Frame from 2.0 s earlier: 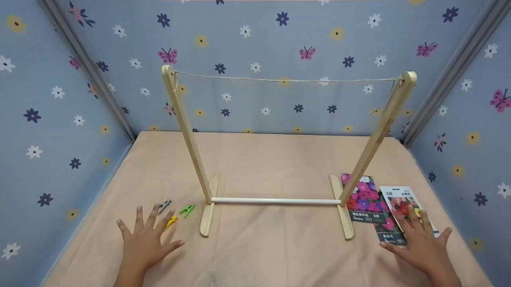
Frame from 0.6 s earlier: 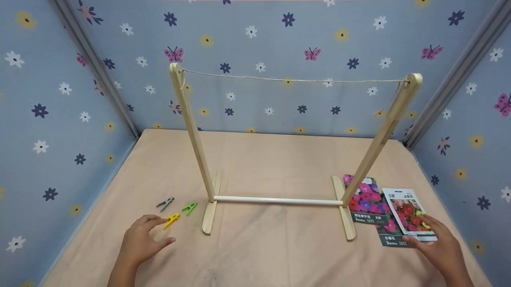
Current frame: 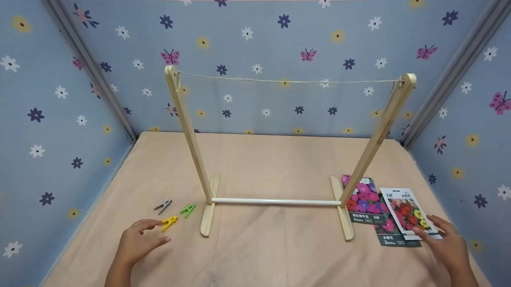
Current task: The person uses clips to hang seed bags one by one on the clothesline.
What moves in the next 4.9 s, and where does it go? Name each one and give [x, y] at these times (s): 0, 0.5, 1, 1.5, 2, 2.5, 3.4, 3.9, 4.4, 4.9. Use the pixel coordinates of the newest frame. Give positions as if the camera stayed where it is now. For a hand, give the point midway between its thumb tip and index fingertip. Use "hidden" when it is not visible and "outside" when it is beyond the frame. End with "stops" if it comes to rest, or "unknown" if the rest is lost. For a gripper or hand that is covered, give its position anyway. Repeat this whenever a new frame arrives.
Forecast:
yellow clip: [169, 222] [169, 222] [169, 222] [170, 222] [170, 223] [170, 224] [169, 224] [171, 221] [176, 216] [182, 213]
white seed packet with red and yellow flowers: [407, 213] [407, 213] [407, 213] [407, 212] [410, 215] [412, 217] [418, 216] [416, 215] [406, 213] [392, 210]
left hand: [162, 224] [162, 221] [161, 221] [162, 223] [163, 222] [161, 223] [160, 223] [160, 220] [166, 216] [172, 212]
right hand: [415, 217] [418, 216] [420, 218] [419, 225] [424, 227] [423, 229] [436, 228] [433, 224] [419, 221] [406, 216]

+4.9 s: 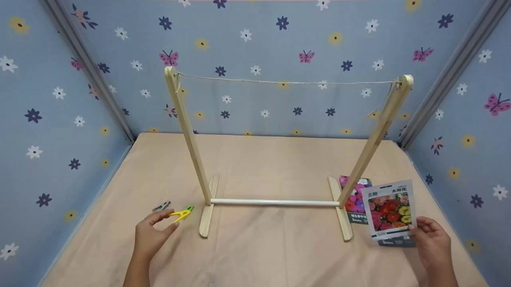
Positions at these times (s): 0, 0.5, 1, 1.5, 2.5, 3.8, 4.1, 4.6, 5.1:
yellow clip: [181, 214] [189, 212] [197, 206] [200, 195] [196, 160] [181, 84] [184, 73] [186, 71] [190, 75]
white seed packet with red and yellow flowers: [390, 210] [375, 208] [358, 205] [333, 200] [298, 186] [248, 148] [236, 134] [227, 113] [222, 112]
left hand: [170, 213] [178, 208] [187, 201] [188, 192] [184, 155] [166, 77] [169, 65] [173, 62] [179, 67]
right hand: [404, 216] [390, 213] [373, 214] [346, 208] [317, 191] [270, 151] [260, 138] [251, 123] [247, 121]

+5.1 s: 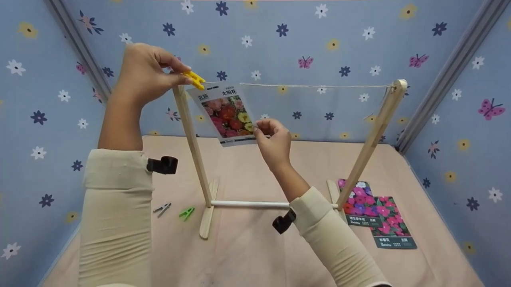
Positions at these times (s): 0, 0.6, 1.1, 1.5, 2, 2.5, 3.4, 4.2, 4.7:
white seed packet with red and yellow flowers: [224, 115] [222, 114] [219, 112] [207, 119] stops
left hand: [184, 71] [187, 73] [192, 72] [189, 72] [174, 70] [167, 85] [158, 125] [162, 168] [169, 183]
right hand: [248, 123] [243, 126] [241, 127] [244, 130] [250, 136] [262, 143] [282, 162] [307, 177] [329, 185]

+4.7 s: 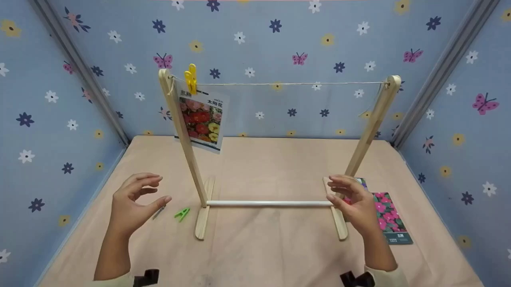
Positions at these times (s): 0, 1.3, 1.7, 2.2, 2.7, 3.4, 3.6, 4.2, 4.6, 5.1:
dark seed packet with purple and pink petunias: [362, 184] [362, 184] [362, 184] [362, 184] [362, 184] [357, 199] stops
left hand: [161, 185] [158, 205] [163, 212] [169, 213] [172, 214] [175, 215] [174, 215] [174, 215] [173, 216] [178, 215]
right hand: [324, 184] [371, 194] [374, 196] [376, 200] [371, 207] [366, 212] stops

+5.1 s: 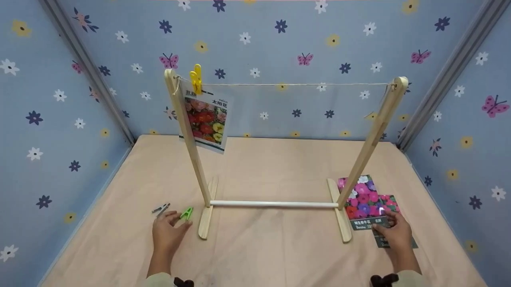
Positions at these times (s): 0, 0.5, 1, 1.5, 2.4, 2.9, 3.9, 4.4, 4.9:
green clip: [187, 214] [187, 214] [185, 214] [184, 215] [198, 210] [210, 209] [219, 203] [226, 191] [232, 175]
dark seed packet with purple and pink petunias: [363, 203] [365, 202] [368, 203] [377, 204] [395, 201] [379, 197] [340, 190] [328, 180] [311, 179]
left hand: [181, 214] [180, 214] [178, 214] [177, 215] [189, 209] [199, 205] [211, 197] [218, 187] [223, 171]
right hand: [374, 214] [379, 214] [385, 216] [388, 218] [398, 217] [383, 211] [354, 201] [343, 194] [328, 190]

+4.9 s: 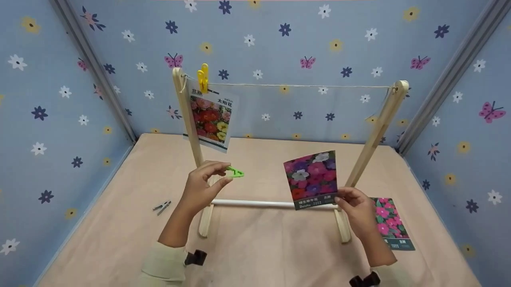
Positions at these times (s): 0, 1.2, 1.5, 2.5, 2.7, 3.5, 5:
green clip: [236, 173] [239, 115] [242, 102] [253, 85] [255, 88] stops
dark seed packet with purple and pink petunias: [312, 179] [293, 155] [287, 149] [279, 128] [276, 124] [271, 121] [257, 124]
left hand: [226, 169] [229, 112] [230, 95] [240, 74] [244, 77] [252, 81] [239, 89]
right hand: [329, 191] [311, 170] [306, 164] [296, 148] [294, 145] [288, 144] [299, 154]

